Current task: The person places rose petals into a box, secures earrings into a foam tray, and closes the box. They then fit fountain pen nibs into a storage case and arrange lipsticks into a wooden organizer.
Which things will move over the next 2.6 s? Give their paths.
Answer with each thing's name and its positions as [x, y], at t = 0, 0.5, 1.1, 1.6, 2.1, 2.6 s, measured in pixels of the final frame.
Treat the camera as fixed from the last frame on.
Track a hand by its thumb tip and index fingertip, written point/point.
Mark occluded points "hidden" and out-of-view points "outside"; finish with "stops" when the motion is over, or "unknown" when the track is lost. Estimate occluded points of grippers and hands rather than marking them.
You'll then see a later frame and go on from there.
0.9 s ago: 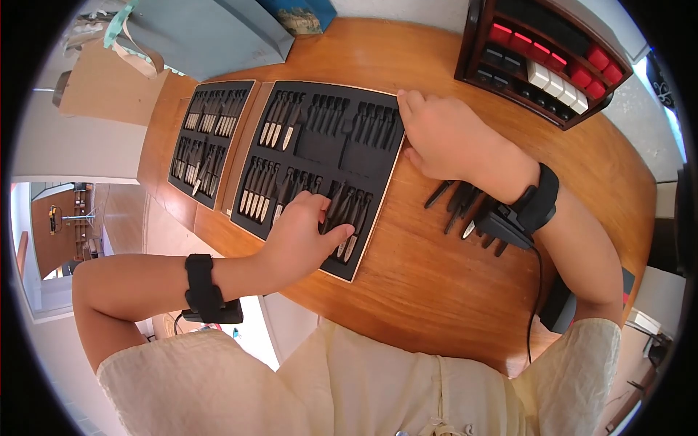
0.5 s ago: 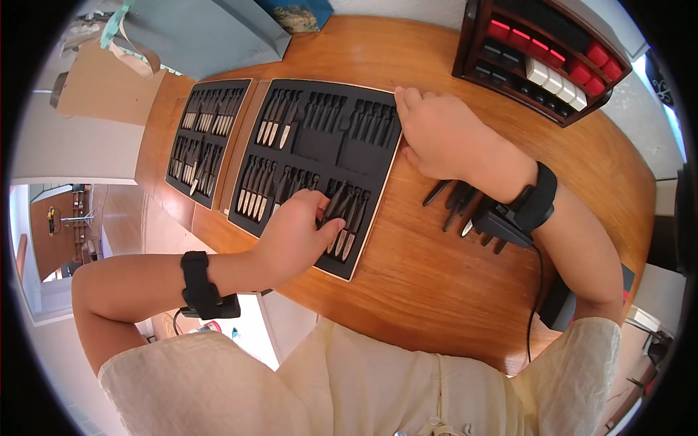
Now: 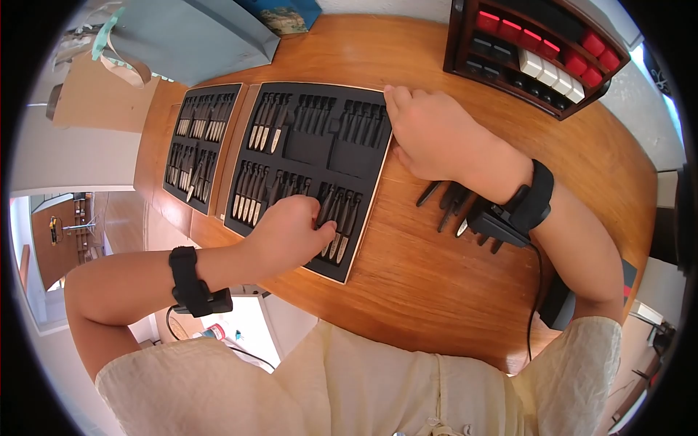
bunch of black fountain pen nibs: [334, 210] [333, 212] [339, 212] [337, 215] [344, 215] [365, 210]
left hand: [331, 231]/[306, 233] [341, 231]/[309, 236] [352, 230]/[324, 228] [346, 235]/[316, 241] [356, 237]/[324, 242] [370, 232]/[354, 242]
right hand: [406, 145]/[396, 94] [405, 145]/[397, 95] [406, 146]/[398, 94] [410, 142]/[407, 120] [405, 149]/[395, 94] [422, 129]/[409, 99]

